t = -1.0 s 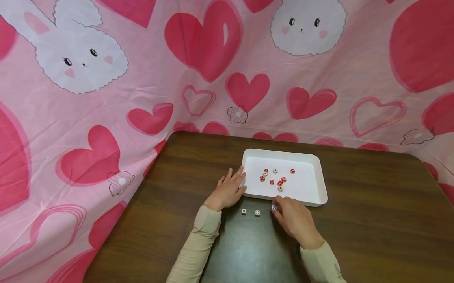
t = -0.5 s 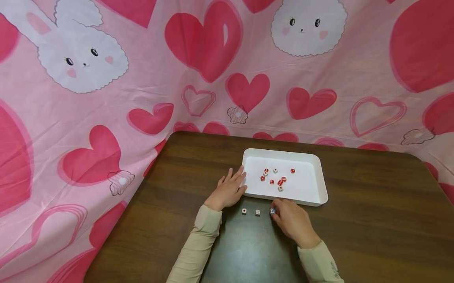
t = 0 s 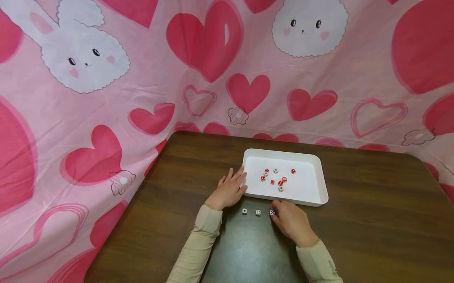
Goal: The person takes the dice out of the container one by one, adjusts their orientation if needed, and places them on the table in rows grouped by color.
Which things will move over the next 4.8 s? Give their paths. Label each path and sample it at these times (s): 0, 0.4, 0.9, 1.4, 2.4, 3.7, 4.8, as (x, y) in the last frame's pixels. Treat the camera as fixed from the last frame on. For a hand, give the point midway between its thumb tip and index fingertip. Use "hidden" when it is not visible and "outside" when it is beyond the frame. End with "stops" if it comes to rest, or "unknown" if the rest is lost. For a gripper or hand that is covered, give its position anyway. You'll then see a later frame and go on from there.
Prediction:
right hand: (273, 217) (273, 218) (273, 218) (274, 218) (282, 185) (268, 178) (267, 182)

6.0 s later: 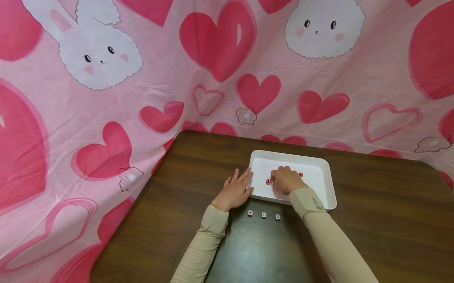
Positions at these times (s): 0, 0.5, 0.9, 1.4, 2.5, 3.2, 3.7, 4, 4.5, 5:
white die: (273, 182) (276, 180) (279, 179) (282, 179) (292, 187) (296, 198) (294, 209) (292, 213) (292, 216) (291, 219)
right hand: (275, 184) (276, 183) (280, 181) (283, 182) (294, 192) (300, 201) (298, 214) (296, 218) (295, 221) (295, 224)

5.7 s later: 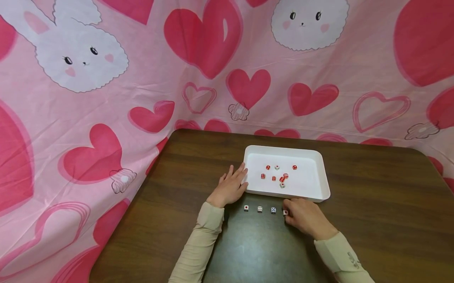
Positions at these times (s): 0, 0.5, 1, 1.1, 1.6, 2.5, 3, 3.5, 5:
right hand: (289, 217) (288, 215) (292, 201) (292, 198) (291, 187) (286, 186) (286, 188) stops

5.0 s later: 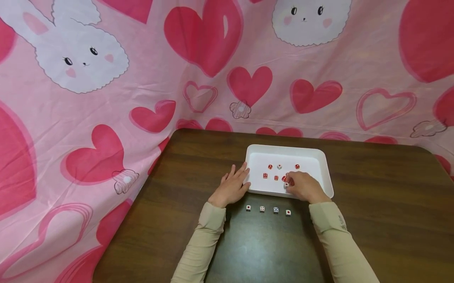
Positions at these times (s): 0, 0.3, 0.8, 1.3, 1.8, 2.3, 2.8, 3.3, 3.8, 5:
white die: (286, 186) (287, 184) (290, 182) (292, 182) (296, 184) (300, 189) (304, 194) (304, 199) (304, 205) (303, 213)
right hand: (290, 188) (291, 187) (292, 186) (294, 186) (298, 189) (303, 193) (307, 198) (308, 203) (308, 209) (306, 218)

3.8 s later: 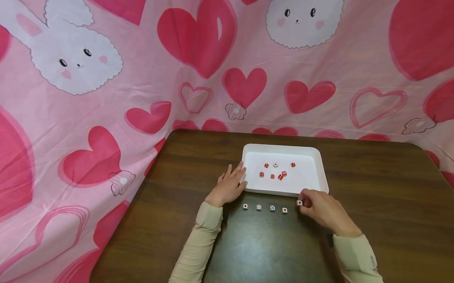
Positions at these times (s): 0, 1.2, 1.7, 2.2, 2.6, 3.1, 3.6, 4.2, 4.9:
white die: (299, 203) (298, 211) stops
right hand: (303, 207) (302, 216) (301, 216) (301, 215) (302, 213) (304, 200) (298, 178) (289, 167) (281, 168)

